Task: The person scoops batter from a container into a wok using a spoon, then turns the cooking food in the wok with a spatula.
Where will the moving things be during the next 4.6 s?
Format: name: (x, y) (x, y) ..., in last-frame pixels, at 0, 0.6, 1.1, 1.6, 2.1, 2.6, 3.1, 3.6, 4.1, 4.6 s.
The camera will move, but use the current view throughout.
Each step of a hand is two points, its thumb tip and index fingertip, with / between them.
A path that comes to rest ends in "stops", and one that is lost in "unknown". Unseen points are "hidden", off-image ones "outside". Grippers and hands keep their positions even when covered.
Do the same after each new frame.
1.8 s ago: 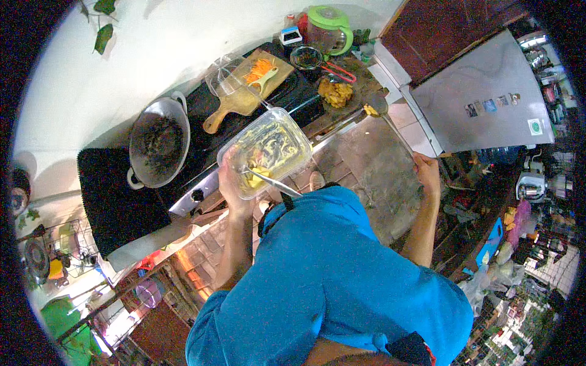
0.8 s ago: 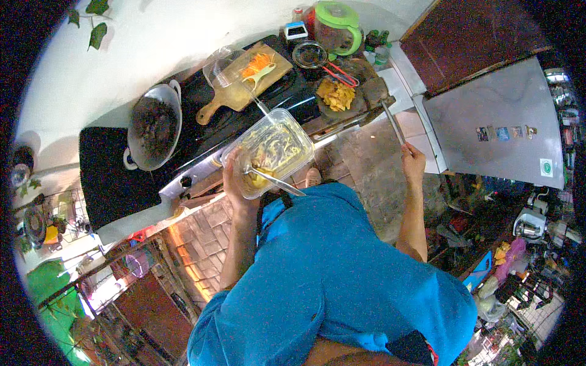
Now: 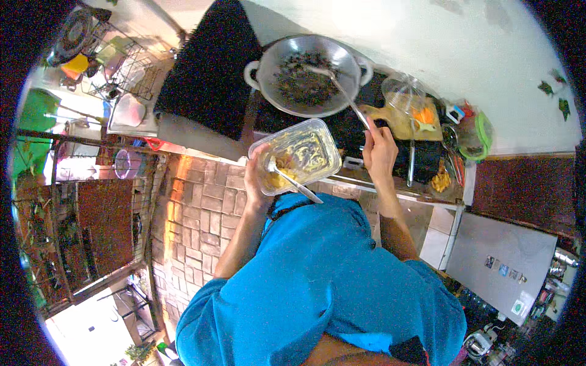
clear plastic batter container: (295, 156) (265, 99) (277, 100) (281, 115) (290, 116) (284, 119) (261, 122) (242, 125) stops
metal spoon: (294, 182) (294, 182) (278, 116) (289, 95) (321, 108) (330, 101) (325, 102) (321, 63) (315, 66) (315, 66)
long metal spatula: (343, 93) (318, 90) (300, 85) (264, 78) stops
left hand: (252, 156)/(268, 141) (222, 102)/(244, 94) (229, 104)/(251, 93) (236, 109)/(260, 101) (241, 111)/(265, 103) (236, 115)/(260, 107) unknown
right hand: (370, 134)/(370, 120) (334, 119)/(337, 103) (308, 134)/(302, 120) (299, 92)/(299, 91) (359, 79)/(348, 88) (366, 75)/(356, 84) (361, 87)/(351, 90) (337, 63)/(334, 60) (323, 62)/(322, 60) (322, 64)/(323, 66)

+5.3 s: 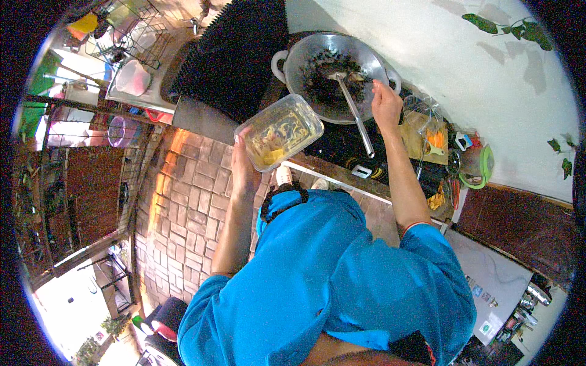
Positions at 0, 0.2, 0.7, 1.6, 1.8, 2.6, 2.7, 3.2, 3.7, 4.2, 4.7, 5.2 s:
clear plastic batter container: (279, 133) (280, 132) (283, 128) (284, 128) (283, 130) (283, 131) (284, 130) (284, 129) (311, 81) (310, 56) (303, 54) (302, 87)
metal spoon: (366, 81) (366, 82) (368, 82) (369, 84) (369, 81) (369, 83) (369, 85) (371, 83) (381, 76) (369, 60) (366, 54) (367, 75)
left hand: (236, 137)/(253, 127) (237, 136)/(254, 126) (240, 133)/(257, 122) (241, 133)/(258, 122) (238, 134)/(254, 122) (241, 135)/(258, 126) (241, 134)/(257, 125) (240, 133)/(257, 120) (277, 79)/(285, 72) (286, 51)/(289, 48) (283, 49)/(281, 48) (261, 85)/(274, 78)
right hand: (376, 86)/(375, 82) (377, 86)/(376, 83) (377, 90)/(375, 85) (380, 90)/(378, 85) (379, 92)/(378, 86) (379, 92)/(379, 88) (381, 91)/(380, 88) (379, 92)/(379, 90) (400, 80)/(399, 78) (384, 62)/(383, 58) (380, 54)/(378, 51) (398, 81)/(389, 79)

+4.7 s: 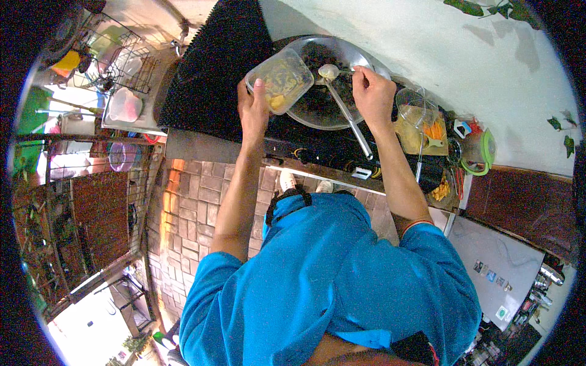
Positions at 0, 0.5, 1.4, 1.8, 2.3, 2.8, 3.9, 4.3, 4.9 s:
clear plastic batter container: (279, 81) (282, 117) (299, 170) (297, 180) (295, 177) (295, 178) (304, 185) (308, 183) (274, 169)
metal spoon: (343, 72) (344, 99) (327, 174) (324, 192) (324, 193) (323, 201) (318, 193) (325, 179) (361, 108)
left hand: (258, 80)/(258, 77) (242, 122)/(254, 111) (253, 169)/(269, 154) (251, 180)/(267, 161) (251, 180)/(261, 160) (249, 184)/(259, 163) (257, 182)/(274, 163) (265, 176)/(282, 161) (234, 174)/(251, 161)
right hand: (358, 70)/(356, 67) (378, 102)/(368, 100) (366, 166)/(353, 164) (366, 186)/(358, 182) (374, 192)/(361, 187) (366, 222)/(360, 199) (359, 198)/(353, 187) (364, 166)/(355, 167) (403, 113)/(393, 109)

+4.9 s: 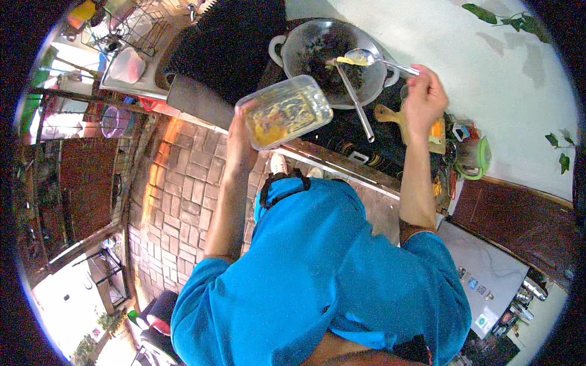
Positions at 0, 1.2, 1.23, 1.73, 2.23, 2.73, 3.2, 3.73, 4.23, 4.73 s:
clear plastic batter container: (284, 112) (276, 101) (276, 101) (300, 103) (322, 112) (322, 115) (320, 120) (320, 115) stops
metal spoon: (385, 62) (338, 55) (337, 55) (331, 95) (344, 117) (357, 108) (344, 109) (339, 122) (348, 117) (343, 119)
left hand: (239, 108)/(258, 102) (233, 98)/(251, 93) (234, 99)/(251, 94) (250, 96)/(270, 89) (275, 98)/(294, 92) (272, 102)/(294, 97) (271, 102)/(295, 101) (272, 99)/(294, 95) stops
right hand: (426, 72)/(416, 68) (351, 60)/(349, 55) (355, 60)/(352, 55) (367, 88)/(357, 90) (384, 100)/(375, 104) (400, 101)/(389, 102) (385, 107)/(375, 107) (378, 108)/(370, 110) (391, 96)/(380, 103) (382, 97)/(374, 103)

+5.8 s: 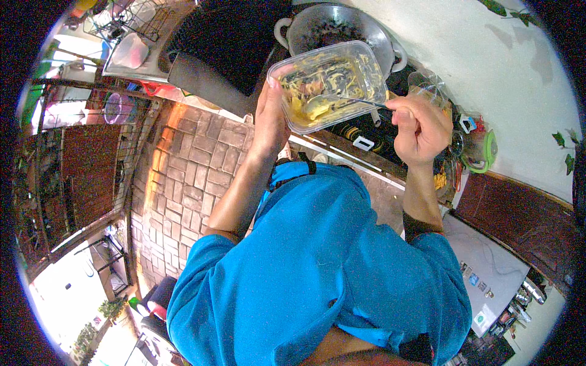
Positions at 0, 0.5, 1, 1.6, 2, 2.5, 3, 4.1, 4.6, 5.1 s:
clear plastic batter container: (328, 86) (323, 88) (321, 90) (326, 101) (332, 108) (324, 99) (325, 96) (355, 98) (363, 114) (317, 72)
metal spoon: (350, 102) (349, 99) (350, 108) (339, 102) (338, 100) (329, 87) (328, 98) (373, 134) (400, 148) (341, 97)
left hand: (272, 77)/(294, 68) (265, 80)/(291, 71) (263, 82)/(288, 73) (267, 84)/(295, 76) (273, 84)/(302, 80) (261, 70)/(300, 71) (263, 63)/(301, 65) (287, 64)/(325, 65) (296, 101)/(327, 87) (261, 74)/(280, 60)
right hand: (402, 100)/(392, 97) (407, 101)/(391, 96) (406, 103)/(390, 100) (383, 103)/(376, 98) (385, 111)/(376, 104) (379, 95)/(370, 90) (383, 102)/(374, 98) (421, 158)/(413, 143) (435, 173)/(427, 159) (370, 127)/(371, 120)

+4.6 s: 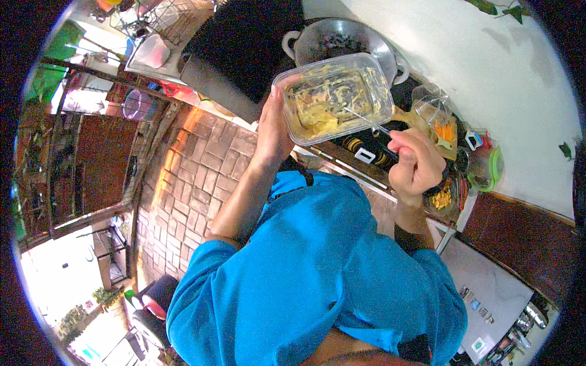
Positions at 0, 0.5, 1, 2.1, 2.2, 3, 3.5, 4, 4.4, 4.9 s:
clear plastic batter container: (333, 98) (297, 65) (300, 53) (308, 56) (308, 60) (289, 76) (282, 81) (282, 85) stops
metal spoon: (357, 116) (318, 87) (331, 77) (332, 69) (333, 70) (304, 75) (283, 75) (285, 83) (287, 81) (282, 86)
left hand: (272, 84)/(303, 77) (251, 67)/(269, 57) (255, 52)/(276, 46) (259, 51)/(282, 46) (259, 53)/(282, 49) (244, 61)/(269, 58) (238, 60)/(267, 59) (238, 62)/(269, 64) stops
right hand: (393, 138)/(388, 128) (344, 113)/(345, 105) (350, 106)/(350, 98) (354, 95)/(355, 88) (352, 96)/(353, 89) (334, 89)/(322, 76) (321, 85)/(304, 72) (323, 83)/(306, 73) (324, 89)/(305, 77) (316, 94)/(299, 84)

